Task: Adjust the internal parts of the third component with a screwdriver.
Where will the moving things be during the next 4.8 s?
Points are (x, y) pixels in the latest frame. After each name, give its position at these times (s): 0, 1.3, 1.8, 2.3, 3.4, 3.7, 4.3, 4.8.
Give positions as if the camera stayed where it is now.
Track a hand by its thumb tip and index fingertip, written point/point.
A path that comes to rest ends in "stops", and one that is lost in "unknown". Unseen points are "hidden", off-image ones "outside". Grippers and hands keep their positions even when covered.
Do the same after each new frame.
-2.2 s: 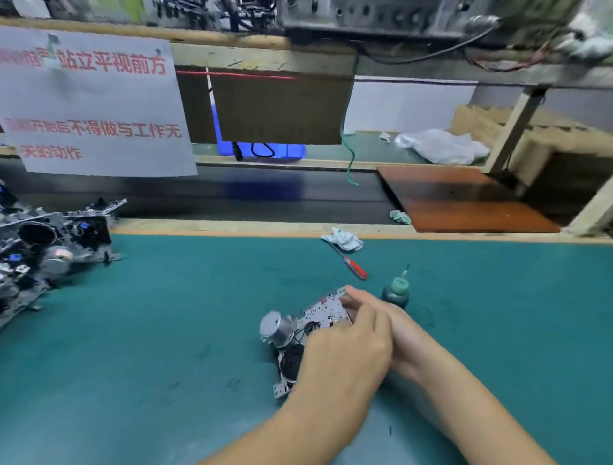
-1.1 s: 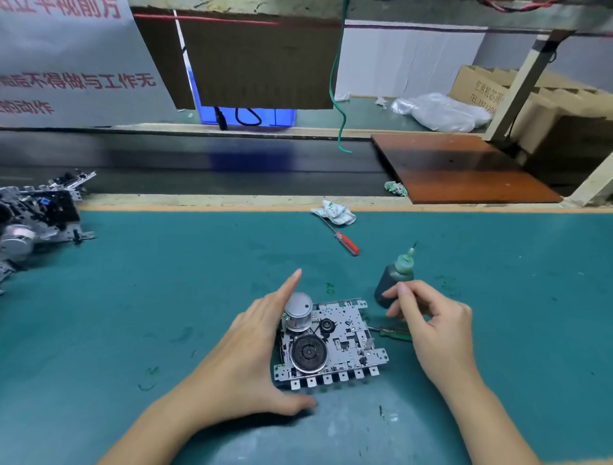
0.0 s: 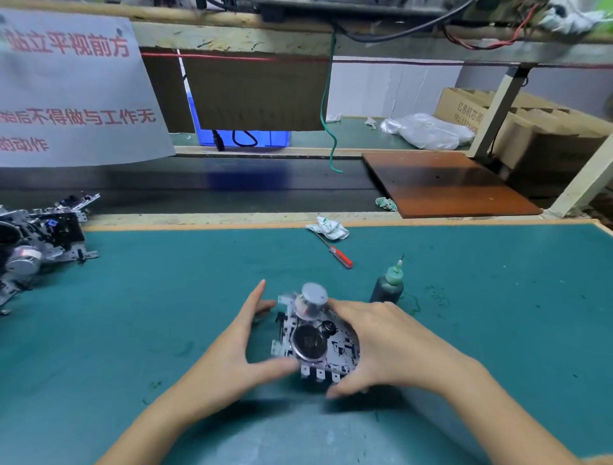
metal cassette mechanism with motor: (321, 340) (279, 324) (281, 324) (281, 325) (287, 329) (287, 327) (275, 312) (284, 323)
green-handled screwdriver: hidden (346, 327) (361, 359) (363, 362) (367, 364) (367, 363) (351, 318) (358, 352)
left hand: (301, 377)/(270, 275) (253, 283)/(314, 305) (260, 283)/(316, 310) (260, 283)/(313, 310) (267, 293)/(288, 310) (260, 288)/(312, 309) (232, 277)/(300, 296) (255, 288)/(310, 304)
right hand: (321, 393)/(314, 305) (326, 317)/(339, 338) (312, 330)/(329, 357) (311, 335)/(325, 357) (309, 332)/(352, 353) (311, 329)/(355, 358) (342, 300)/(330, 310) (374, 278)/(411, 253)

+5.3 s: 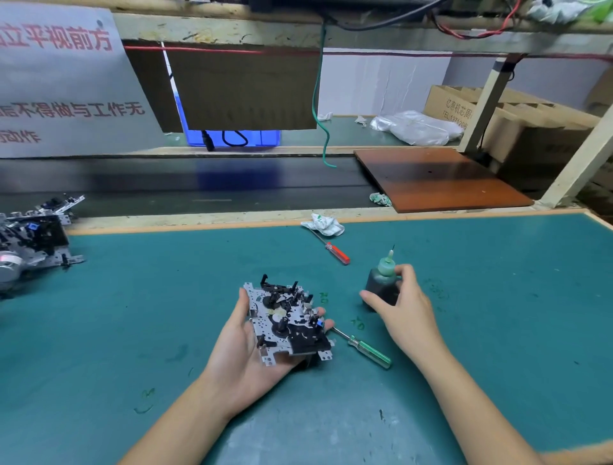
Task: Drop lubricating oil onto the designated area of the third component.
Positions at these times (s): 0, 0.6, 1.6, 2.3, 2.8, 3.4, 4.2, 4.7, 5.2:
metal cassette mechanism with motor: (288, 322) (286, 324) (288, 327) (291, 329) (302, 367) (313, 343) (317, 335) (323, 341) (322, 339)
dark oil bottle with green nozzle: (382, 284) (379, 272) (375, 282) (384, 269) (376, 280) stops
left hand: (248, 285)/(306, 299) (248, 281)/(310, 304) (259, 287)/(312, 308) (257, 282)/(319, 306) (306, 308)/(345, 344) (302, 399)/(256, 372) (320, 394)/(275, 379) (316, 407)/(266, 392) (305, 379)/(263, 389)
right hand: (359, 290)/(382, 277) (363, 275)/(373, 266) (371, 267)/(366, 285) (369, 270)/(392, 260) (341, 358)/(343, 300) (340, 372)/(372, 357) (341, 361)/(370, 354) (339, 368)/(371, 351) (344, 381)/(372, 355)

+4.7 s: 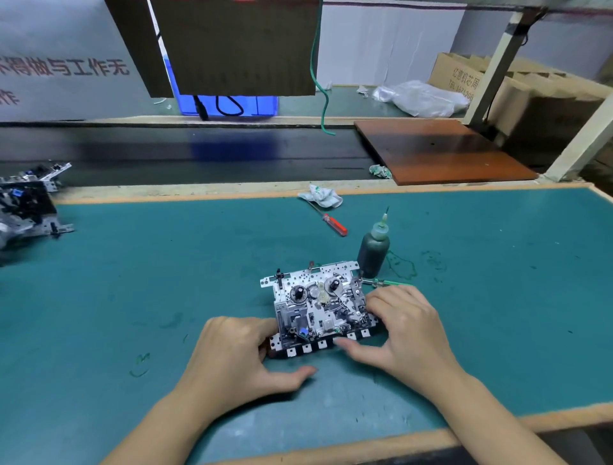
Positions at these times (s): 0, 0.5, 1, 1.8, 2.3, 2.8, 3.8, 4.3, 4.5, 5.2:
metal cassette mechanism with motor: (318, 309) (317, 307) (313, 306) (313, 305) (318, 306) (318, 310) (319, 307) (300, 314) stops
left hand: (311, 371)/(261, 356) (300, 345)/(257, 354) (309, 350)/(254, 355) (309, 351)/(274, 354) (308, 362)/(271, 356) (315, 369)/(272, 349) (323, 329)/(312, 313) (292, 286)/(298, 258) (328, 321)/(320, 308) (339, 328)/(323, 328)
right hand: (335, 334)/(366, 319) (339, 347)/(368, 323) (337, 341)/(364, 326) (335, 340)/(364, 325) (340, 334)/(363, 323) (341, 337)/(361, 325) (375, 292)/(379, 347) (359, 299)/(348, 291) (375, 297)/(366, 298) (395, 273)/(390, 277)

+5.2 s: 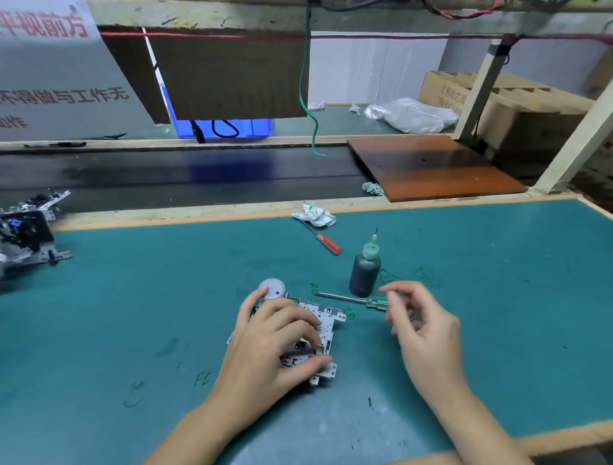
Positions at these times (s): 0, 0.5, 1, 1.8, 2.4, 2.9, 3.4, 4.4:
metal cassette mechanism with motor: (295, 337) (277, 303) (296, 314) (312, 322) (312, 323) (310, 320) (309, 320) (304, 322)
red-handled screwdriver: (322, 239) (322, 239) (356, 229) (334, 271) (321, 279) (322, 281) (319, 282) (306, 305)
left hand: (331, 351)/(316, 351) (290, 324)/(282, 325) (301, 332)/(290, 332) (309, 349)/(296, 343) (310, 344)/(299, 339) (313, 341)/(296, 343) (311, 343)/(295, 343) (311, 351)/(298, 345)
right hand: (385, 294)/(381, 298) (333, 241)/(341, 242) (359, 230)/(365, 232) (343, 244)/(336, 259) (322, 257)/(317, 270) (319, 260)/(321, 273) (315, 264)/(318, 277) (294, 314)/(312, 288)

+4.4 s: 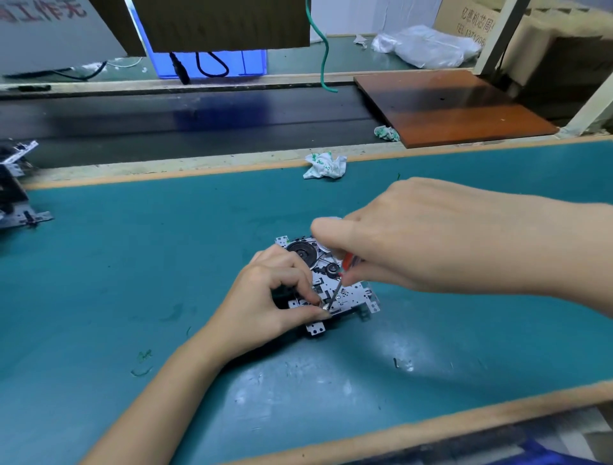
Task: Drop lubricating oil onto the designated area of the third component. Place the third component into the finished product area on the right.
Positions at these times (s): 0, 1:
right hand: (319, 277)/(344, 246) (330, 253)/(342, 240)

